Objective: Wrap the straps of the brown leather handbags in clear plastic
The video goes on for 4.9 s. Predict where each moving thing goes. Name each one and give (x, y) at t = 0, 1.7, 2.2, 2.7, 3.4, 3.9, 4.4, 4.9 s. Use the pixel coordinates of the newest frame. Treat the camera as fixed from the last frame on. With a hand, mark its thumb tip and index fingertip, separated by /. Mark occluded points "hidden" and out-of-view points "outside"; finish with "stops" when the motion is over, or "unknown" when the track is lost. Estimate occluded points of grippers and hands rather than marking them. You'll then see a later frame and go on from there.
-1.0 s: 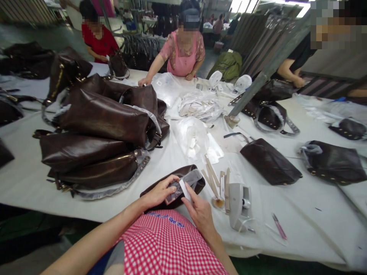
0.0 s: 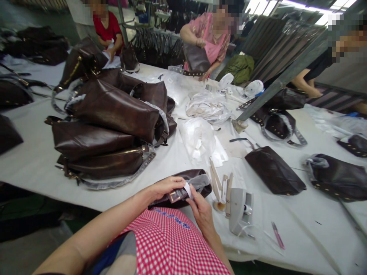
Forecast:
white and tan paper strip: (188, 190) hidden hidden hidden (207, 209) (204, 205) (192, 201) (194, 203)

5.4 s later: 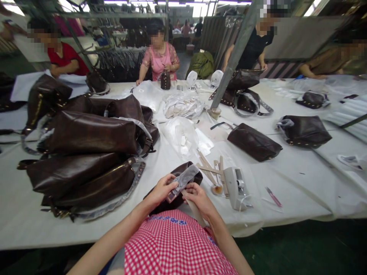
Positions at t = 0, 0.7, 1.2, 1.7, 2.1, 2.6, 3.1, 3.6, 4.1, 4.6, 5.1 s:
brown leather handbag with plastic-wrapped strap: (178, 186) (177, 187) (176, 188) (177, 188) (176, 189) (174, 196) (175, 197) (177, 198) stops
white and tan paper strip: (191, 204) (187, 199) (186, 200) (179, 186) (182, 195) (181, 194) (184, 203) stops
left hand: (179, 183)/(177, 182) (181, 186)/(177, 183) (181, 188)/(180, 184) (181, 188)/(178, 188) (178, 189)/(176, 188) (178, 203)/(178, 201) (182, 200)/(183, 202) (186, 204)/(183, 202) (183, 202)/(183, 202) (182, 198)/(181, 202) (184, 202)/(182, 203)
right hand: (183, 193)/(186, 189) (183, 187)/(191, 188) (184, 197)/(189, 197) (183, 192)/(190, 194) (190, 210)/(185, 194) (187, 203)/(183, 204) (185, 201)/(187, 204) (187, 202)/(191, 206) (187, 200)/(184, 200) stops

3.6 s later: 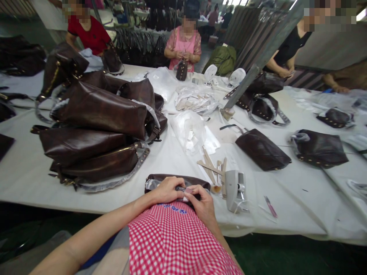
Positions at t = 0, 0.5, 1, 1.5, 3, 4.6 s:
brown leather handbag with plastic-wrapped strap: (178, 187) (179, 187) (179, 185) (180, 185) (186, 186) (187, 186)
white and tan paper strip: (186, 197) (186, 196) (186, 194) (186, 196) (190, 185) (193, 184)
pink thread snips: (271, 207) (271, 207) (271, 207) (271, 207) (271, 207) (269, 200)
left hand: (186, 195)/(184, 192) (184, 192)/(184, 192) (184, 188)/(181, 192) (184, 193)/(182, 193) (189, 186)/(189, 187) (193, 185)/(192, 186)
right hand: (187, 193)/(191, 197) (189, 191)/(185, 191) (189, 189)/(183, 190) (190, 190)/(183, 190) (245, 187)/(241, 180) (275, 192)/(275, 194)

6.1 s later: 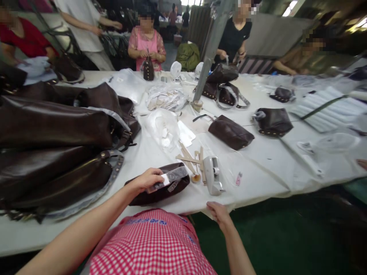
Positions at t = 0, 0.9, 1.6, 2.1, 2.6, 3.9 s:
left hand: (162, 181)/(163, 181) (162, 179)/(164, 181) (163, 180)/(163, 181) (159, 184)/(161, 180) (162, 181)/(162, 180) (145, 204)/(151, 181)
right hand: (200, 198)/(203, 203) (164, 180)/(165, 190) (165, 187)/(171, 185) unknown

